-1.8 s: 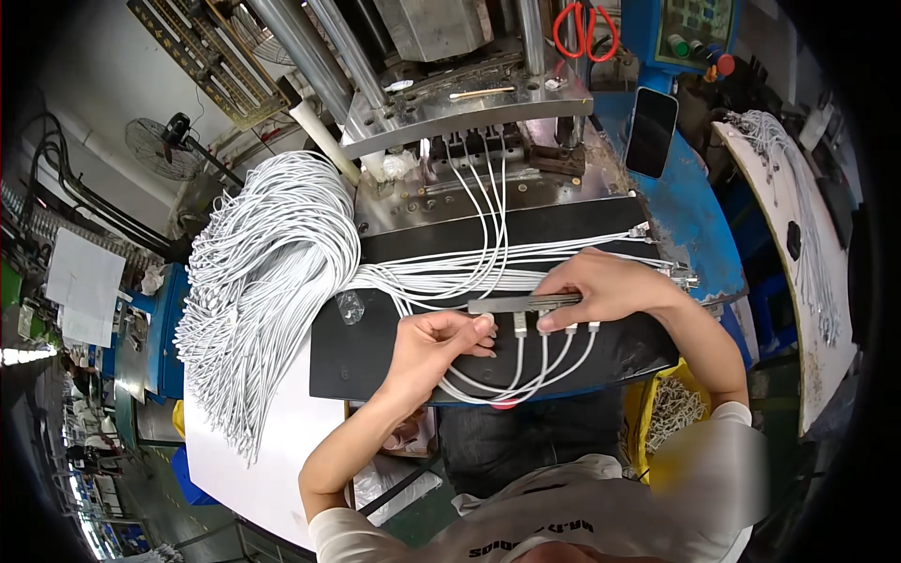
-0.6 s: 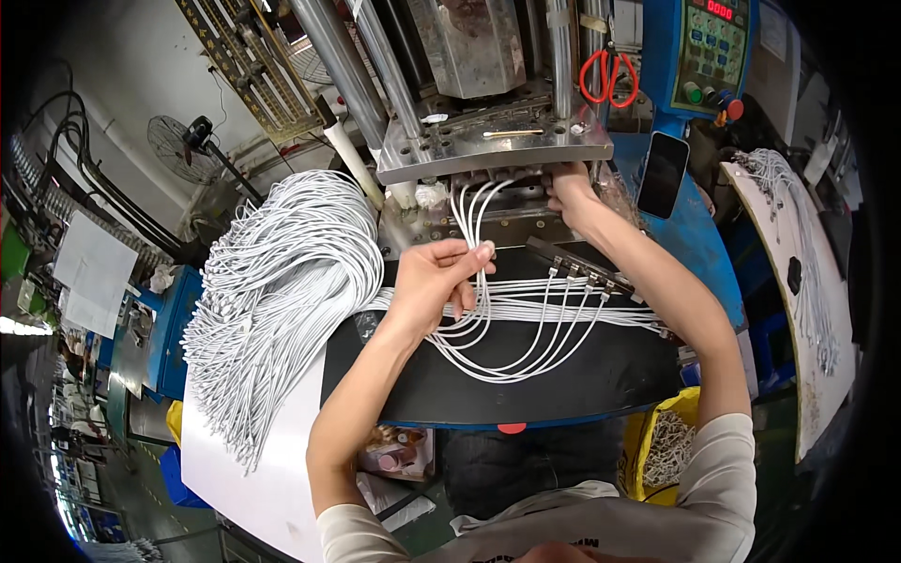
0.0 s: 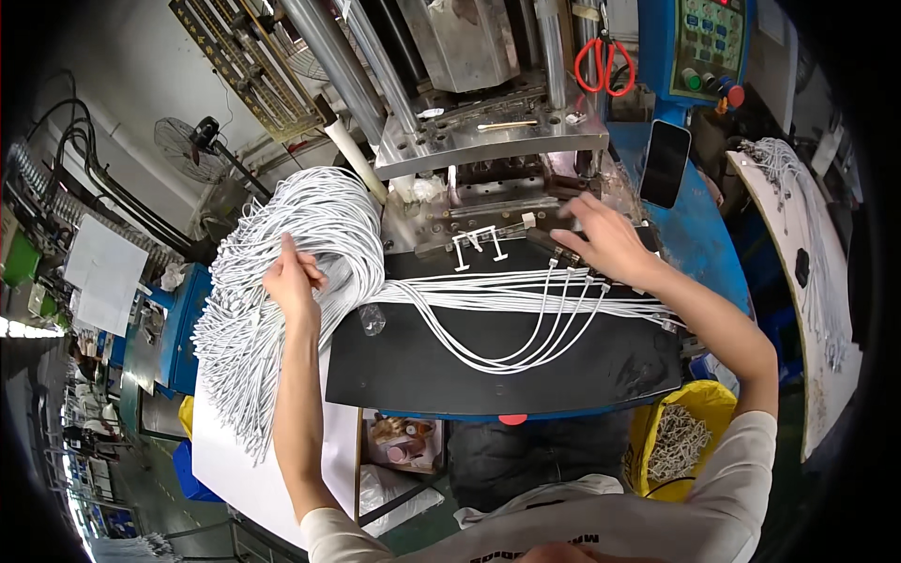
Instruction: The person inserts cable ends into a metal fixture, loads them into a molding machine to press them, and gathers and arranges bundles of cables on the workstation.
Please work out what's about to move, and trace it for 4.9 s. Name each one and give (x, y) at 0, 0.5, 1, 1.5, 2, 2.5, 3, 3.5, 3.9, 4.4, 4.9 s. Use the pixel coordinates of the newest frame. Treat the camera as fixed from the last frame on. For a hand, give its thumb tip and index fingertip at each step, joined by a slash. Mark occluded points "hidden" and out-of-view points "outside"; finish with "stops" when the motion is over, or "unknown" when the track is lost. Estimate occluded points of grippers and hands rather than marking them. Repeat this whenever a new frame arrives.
metal fixture bar: (580, 258) (568, 239) hidden hidden hidden hidden hidden hidden hidden hidden hidden
bunch of four white cables: (496, 365) (487, 354) (506, 272) (509, 266) stops
bunch of four white cables: hidden hidden hidden hidden hidden hidden hidden hidden hidden (440, 273) (522, 278)
left hand: (288, 233)/(311, 261) (579, 337)/(569, 321) (539, 213)/(518, 219) (540, 214)/(496, 158) (495, 488)/(495, 457) (416, 416)/(446, 444) (435, 420)/(459, 450) (469, 325)/(501, 306) (409, 278)/(414, 270) (415, 280)/(405, 277) (445, 287)/(434, 281)
right hand: (560, 234)/(573, 222) (596, 242)/(616, 251) (528, 137)/(527, 129) (527, 192)/(507, 152) (601, 430)/(573, 377) (621, 411)/(596, 351) (617, 414)/(596, 348) (485, 245)/(466, 244) (484, 246)/(490, 239) (452, 286)/(443, 264) (652, 259)/(647, 248)

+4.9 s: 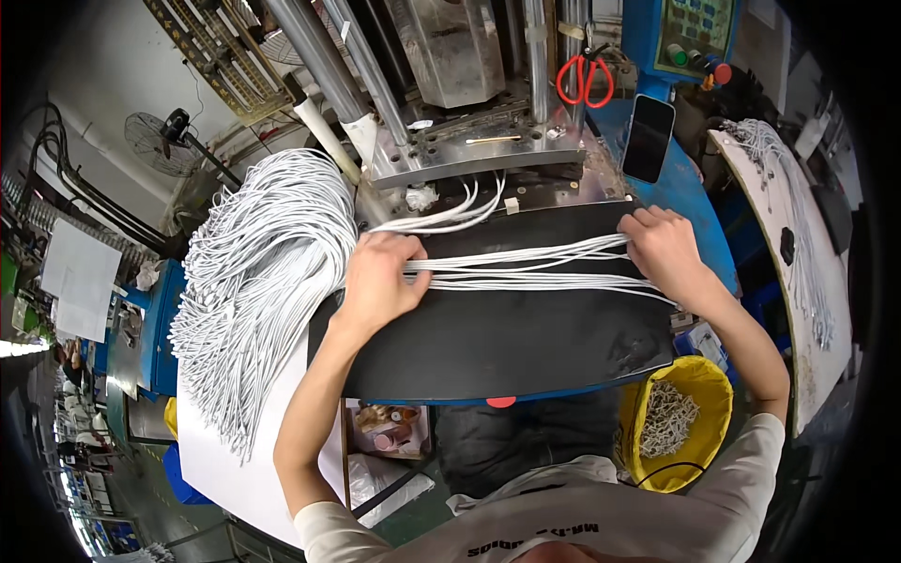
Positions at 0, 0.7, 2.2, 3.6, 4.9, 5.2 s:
metal fixture bar: (465, 218) (465, 218) (504, 276) (521, 299) (566, 247) (566, 247)
bunch of four white cables: (443, 221) (443, 221) (443, 221) (443, 221) (481, 225) (431, 230)
bunch of four white cables: (507, 258) (446, 412) (439, 417) (440, 419) (477, 376) (477, 376)
left hand: (426, 269)/(415, 263) (507, 314)/(520, 326) (496, 327)/(499, 333) (481, 311)/(501, 333) (486, 214)/(494, 227) (437, 224)/(448, 234)
right hand: (639, 237)/(634, 226) (533, 316)/(505, 280) (500, 270)/(505, 299) (503, 324)/(519, 318) (518, 113)/(523, 105) (510, 131)/(511, 134)

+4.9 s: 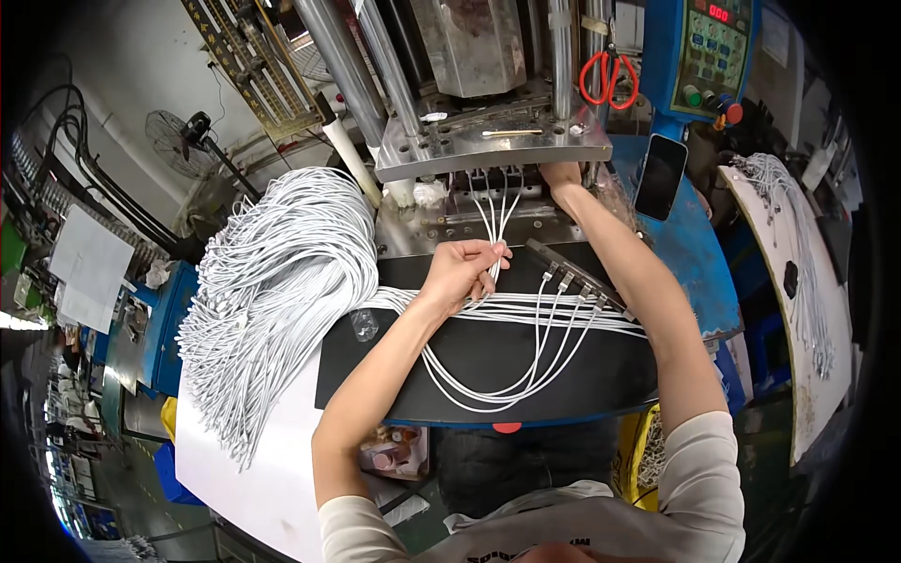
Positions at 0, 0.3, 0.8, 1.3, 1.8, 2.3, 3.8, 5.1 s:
metal fixture bar: hidden (497, 184) (471, 252) stops
bunch of four white cables: (494, 253) (447, 256) (294, 259) hidden hidden hidden hidden hidden
bunch of four white cables: (486, 400) (486, 400) (486, 400) (471, 379) (511, 292) (505, 286) (509, 266) (509, 266)
left hand: (499, 243)/(506, 256) (454, 251)/(463, 261) (265, 239)/(287, 257) (584, 352)/(573, 335) (533, 216)/(516, 218) (533, 232)/(492, 165) (410, 419)/(435, 445) (404, 290)/(423, 280)
right hand: (533, 145)/(538, 137) (525, 163)/(526, 165) (524, 229)/(533, 212) (595, 276)/(610, 280) (539, 144)/(538, 133) (518, 202)/(507, 160) (609, 410)/(583, 366) (473, 249)/(477, 238)

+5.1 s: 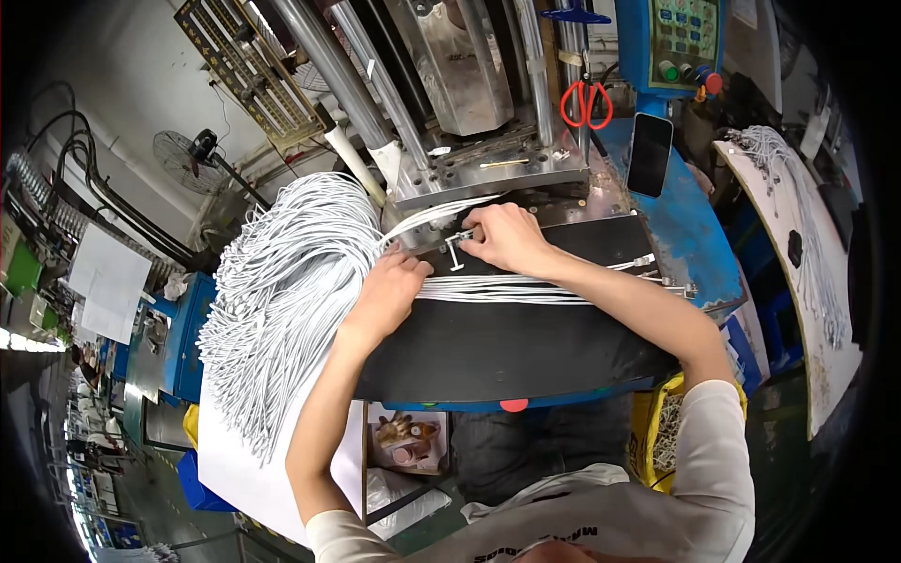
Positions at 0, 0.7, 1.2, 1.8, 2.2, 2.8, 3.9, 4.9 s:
metal fixture bar: (467, 242) (467, 242) (467, 242) (467, 242) (467, 242) (563, 274) (518, 277) (560, 277)
bunch of four white cables: hidden (463, 277) (491, 265) (459, 385) (451, 403) (443, 398) (457, 394) (511, 365)
left hand: (408, 283)/(426, 272) (422, 286)/(413, 276) (474, 278)/(460, 273) (534, 324)/(545, 327) (499, 327)/(509, 329) (497, 325)/(500, 322) (491, 322)/(505, 333) (486, 317)/(493, 317)
right hand: (471, 240)/(474, 229) (557, 294)/(526, 262) (550, 284)/(535, 259) (553, 293)/(526, 265) (548, 248)/(533, 217) (594, 311)/(591, 284) (512, 322)/(513, 308) (574, 309)/(579, 295)

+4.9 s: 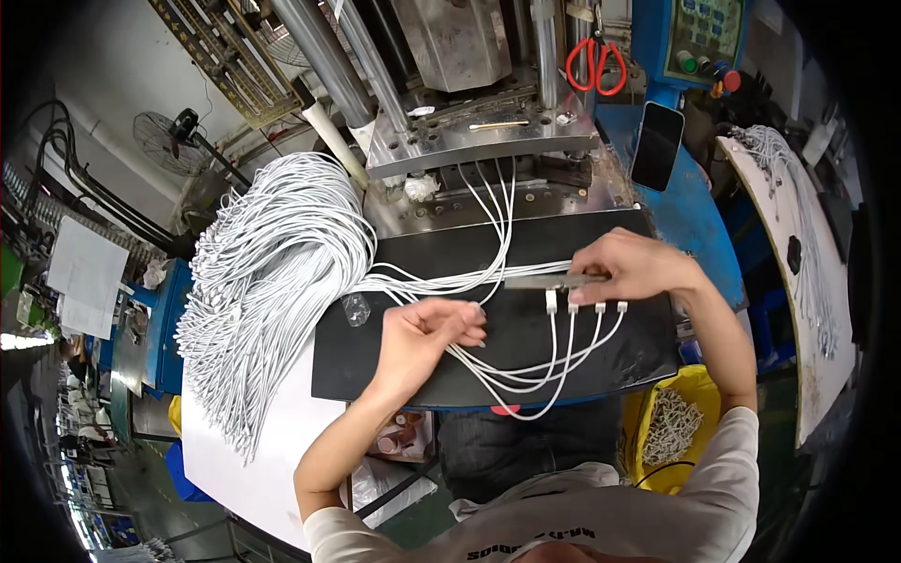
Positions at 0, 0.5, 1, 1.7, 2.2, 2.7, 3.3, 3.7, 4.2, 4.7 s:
metal fixture bar: (566, 281) (586, 247) (586, 247) (570, 248) (558, 232) hidden hidden hidden hidden hidden
bunch of four white cables: (503, 236) (484, 236) (501, 218) (282, 254) hidden hidden hidden hidden hidden hidden
bunch of four white cables: (510, 386) (494, 369) (494, 369) (494, 369) (470, 349) (500, 254) stops
left hand: (477, 316)/(485, 315) (486, 224)/(499, 233) (512, 208)/(516, 220) (248, 237)/(275, 259) (580, 318)/(571, 297) (523, 185)/(511, 185) (517, 196)/(475, 144) (503, 481)/(510, 442) (413, 407)/(439, 434) (424, 410)/(448, 438)
right hand: (574, 311)/(578, 293) (552, 175)/(554, 165) (554, 104)/(558, 98) (545, 216)/(549, 194) (589, 232)/(606, 238) (520, 119)/(518, 115) (510, 175)/(489, 139) (589, 404)/(555, 348) (612, 391)/(582, 340) (609, 395)/(585, 338)

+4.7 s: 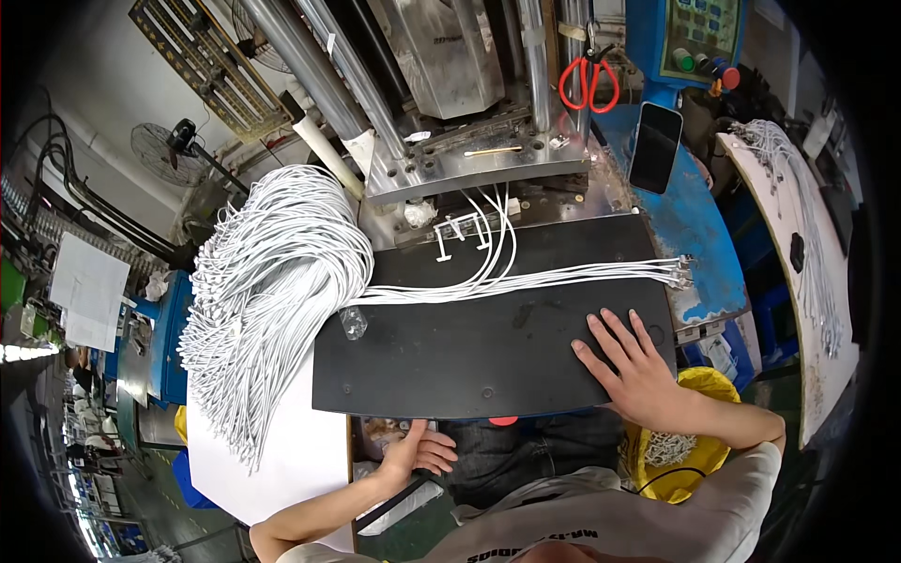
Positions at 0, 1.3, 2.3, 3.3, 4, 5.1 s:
metal fixture bar: (459, 222) (459, 222) (459, 222) (557, 276) (500, 300) (518, 310)
bunch of four white cables: hidden (450, 269) (453, 431) (426, 449) (425, 451) (442, 454)
left hand: (425, 418)/(450, 445) (401, 284)/(398, 273) (530, 347)/(537, 360) (479, 335)/(479, 342) (497, 351)/(490, 354) (487, 339)/(501, 351)
right hand: (609, 403)/(584, 347) (500, 283)/(482, 250) (555, 286)/(552, 268) (559, 317)/(563, 297) (488, 292)/(498, 315) (503, 350)/(505, 326)

